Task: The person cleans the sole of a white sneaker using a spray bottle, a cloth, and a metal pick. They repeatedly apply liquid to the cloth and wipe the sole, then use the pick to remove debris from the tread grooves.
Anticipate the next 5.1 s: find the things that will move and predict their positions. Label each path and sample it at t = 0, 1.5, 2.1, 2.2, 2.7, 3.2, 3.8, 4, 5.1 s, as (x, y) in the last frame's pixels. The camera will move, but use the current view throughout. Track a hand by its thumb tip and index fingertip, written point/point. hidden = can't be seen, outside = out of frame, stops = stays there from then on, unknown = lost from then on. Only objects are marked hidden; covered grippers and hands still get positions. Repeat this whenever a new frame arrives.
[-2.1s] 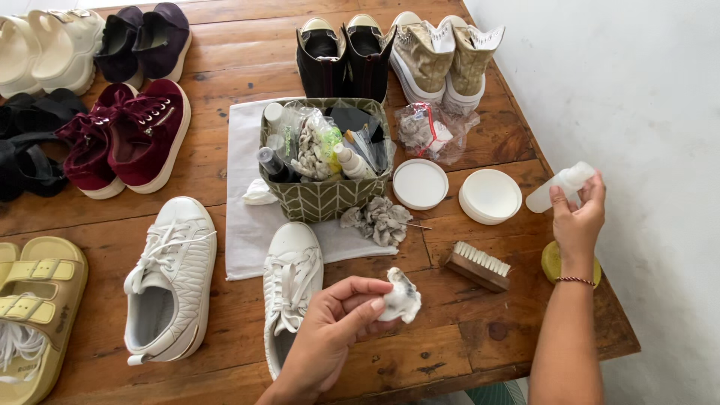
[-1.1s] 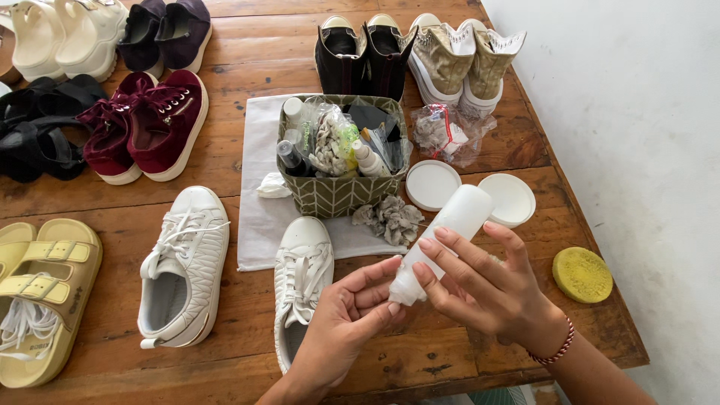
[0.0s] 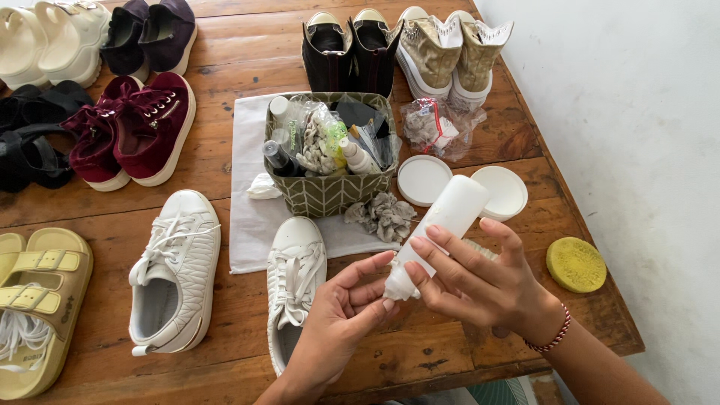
white plastic bottle: (439, 234) (564, 203) stops
small white cloth wad: (398, 299) (405, 290) (413, 272) (412, 267) (401, 265) (327, 257) (316, 255) (314, 256) (325, 262)
white sneaker: (296, 283) (296, 283) (296, 283) (301, 304) (310, 313) hidden hidden hidden hidden
left hand: (393, 302)/(394, 257) (396, 303)/(389, 262) (316, 218)/(282, 240) (327, 228)/(285, 228) (288, 294)/(319, 227) (275, 244)/(313, 214) (300, 230)/(325, 222) (299, 235)/(324, 224) (275, 242)/(302, 235)
right hand: (415, 267)/(413, 270) (479, 250)/(456, 246) (411, 277)/(406, 259) (411, 274)/(406, 260) (403, 280)/(398, 256) (335, 271)/(334, 250) (317, 261)/(310, 262) (315, 263)/(308, 264) (326, 277)/(325, 264)

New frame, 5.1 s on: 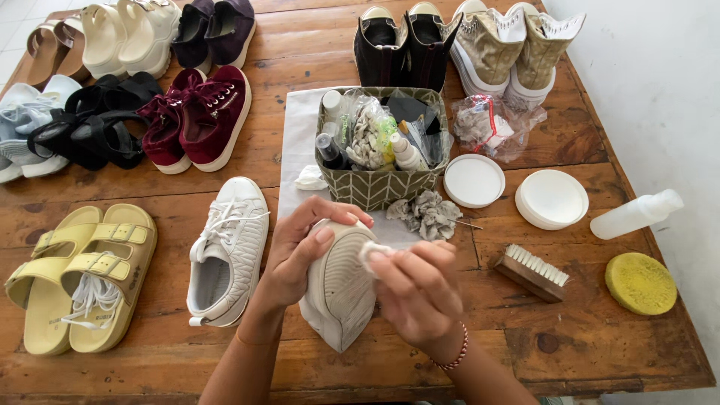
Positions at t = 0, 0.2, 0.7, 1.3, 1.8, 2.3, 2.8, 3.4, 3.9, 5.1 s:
small white cloth wad: (374, 255) (361, 261) (352, 259) (342, 249) hidden (340, 238) (342, 234) (357, 233) hidden (400, 253)
white sneaker: (339, 283) (333, 286) (336, 288) (321, 287) (312, 285) (313, 273) (323, 272) (336, 266) (324, 259) (278, 277)
left hand: (329, 232)/(352, 227) (326, 239)/(352, 235) (327, 242)/(352, 236) (321, 242)/(346, 233) (320, 236)/(344, 231) (310, 239)/(335, 232) (312, 246)/(338, 239) (313, 248)/(339, 241) (286, 236)/(340, 238) (282, 207)/(345, 219)
right hand: (374, 270)/(374, 258) (362, 275)/(362, 261) (354, 269)/(350, 260) (359, 260)/(356, 247) (374, 253)/(372, 244) (366, 255)/(362, 247) (356, 267)/(359, 252) (354, 266)/(357, 255) (333, 285)/(322, 255) (429, 261)/(425, 243)

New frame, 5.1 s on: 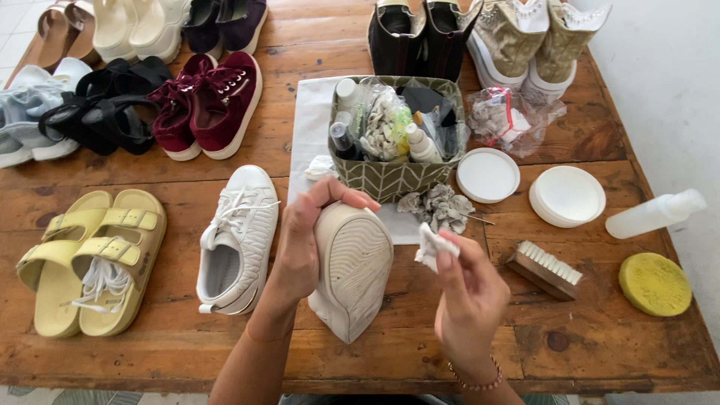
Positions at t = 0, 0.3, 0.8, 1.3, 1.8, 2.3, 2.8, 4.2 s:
small white cloth wad: (433, 247) (427, 255) (429, 279) hidden hidden hidden hidden (507, 304)
white sneaker: (351, 270) (351, 278) (372, 264) (419, 302) (428, 294) (427, 289) (415, 286) (385, 264)
thin metal pick: (478, 218) (478, 218) (497, 219) (516, 219) (435, 312) (412, 324) (469, 302) (521, 274)
left hand: (302, 197)/(363, 211) (299, 212)/(349, 231) (319, 160)/(374, 194) (370, 176)/(412, 213) (363, 187)/(414, 217) (343, 201)/(396, 222) (330, 199)/(383, 221) (272, 261)/(300, 254)
right hand: (445, 257)/(441, 238) (414, 257)/(415, 250) (476, 227)/(480, 221) (525, 258)/(529, 233) (476, 353)/(475, 341) (445, 384)/(435, 364) (491, 343)/(493, 330) (520, 314)/(519, 295)

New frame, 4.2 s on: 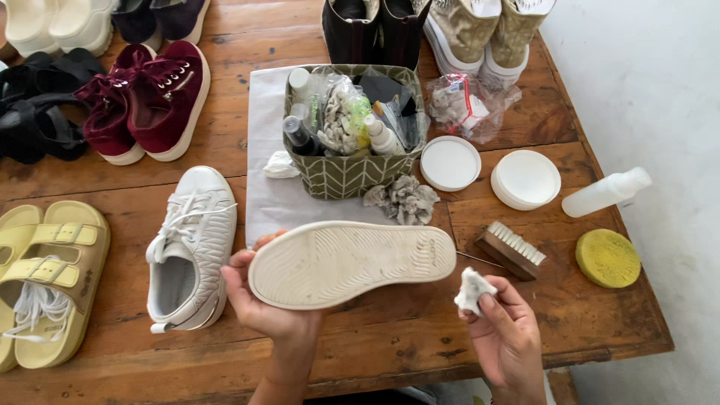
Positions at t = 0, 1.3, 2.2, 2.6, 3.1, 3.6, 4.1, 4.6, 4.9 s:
small white cloth wad: (472, 291) (358, 269) (349, 280) (355, 283) (382, 287) (397, 281) (439, 269) (447, 248) (449, 243)
white sneaker: (349, 263) (383, 294) (386, 294) (388, 298) (385, 305) stops
left hand: (225, 271)/(255, 261) (364, 351)/(339, 280) (360, 352)/(338, 282) (359, 361)/(339, 292) (361, 377)/(338, 309) (363, 374)/(331, 309) (367, 367)/(335, 313) (360, 372)/(330, 310) (366, 368)/(337, 309)
right hand: (486, 300)/(484, 281) (365, 298)/(358, 289) (352, 316)/(346, 295) (363, 306)/(356, 289) (387, 307)/(380, 287) (402, 302)/(397, 281) (454, 280)/(447, 269) (445, 266)/(442, 255) (444, 265)/(447, 250)

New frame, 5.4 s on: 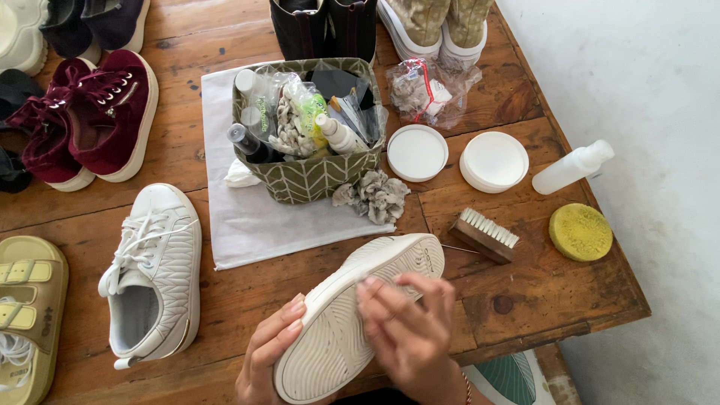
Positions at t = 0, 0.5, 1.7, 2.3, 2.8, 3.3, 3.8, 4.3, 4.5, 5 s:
small white cloth wad: (363, 288) (435, 236) (406, 304) (385, 326) (427, 274) (402, 291) (423, 282) (367, 354) (368, 355) (435, 309)
white sneaker: (353, 315) (352, 315) (351, 309) (351, 304) (345, 298) (345, 298) (350, 300) (350, 301) (352, 299) (286, 301)
left hand: (333, 385)/(302, 326) (335, 382)/(299, 329) (338, 378)/(283, 317) (346, 365)/(285, 306) (345, 362)/(277, 302) (350, 359)/(277, 304) (354, 359)/(283, 309) (357, 364)/(286, 310) (356, 364)/(286, 308) (262, 368)/(235, 255)
right hand: (364, 312)/(358, 290) (435, 255)/(436, 242) (410, 317)/(407, 296) (387, 346)/(388, 326) (429, 283)/(428, 266) (402, 306)/(403, 289) (417, 288)/(423, 273) (370, 373)/(367, 353) (374, 374)/(371, 349) (450, 312)/(437, 297)

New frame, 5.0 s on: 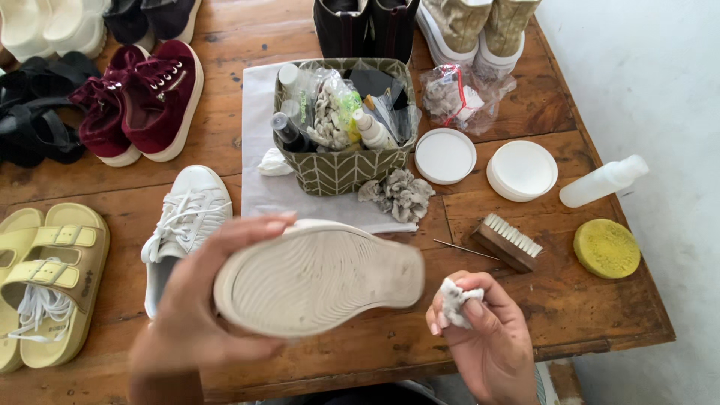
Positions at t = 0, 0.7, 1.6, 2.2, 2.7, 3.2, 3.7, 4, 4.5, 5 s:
white plastic bottle: (602, 182) (602, 182) (602, 182) (600, 182) (525, 208) (516, 202) (515, 199) (533, 192) (589, 192) (611, 203)
small white cloth wad: (457, 303) (445, 282) (449, 274) (454, 240) (465, 256) (447, 253) (441, 252) (458, 245) stops
white sneaker: (317, 278) (330, 292) (349, 299) stops
left hand: (292, 337)/(278, 229) (314, 287)/(355, 209) (449, 265)/(445, 259) (434, 241)/(443, 226) (443, 253)/(455, 235) (433, 246)/(451, 233) (433, 248)/(452, 234) (433, 249)/(448, 231) (433, 254)/(442, 230) (439, 258)/(444, 237)
right hand: (472, 306)/(460, 291) (451, 283)/(450, 272) (457, 271)/(453, 263) (584, 184)/(617, 171) (506, 231)/(498, 213) (488, 231)/(476, 221) (477, 228)/(470, 227) (508, 217)/(537, 175) (580, 196)/(606, 177) (490, 264)/(496, 246)

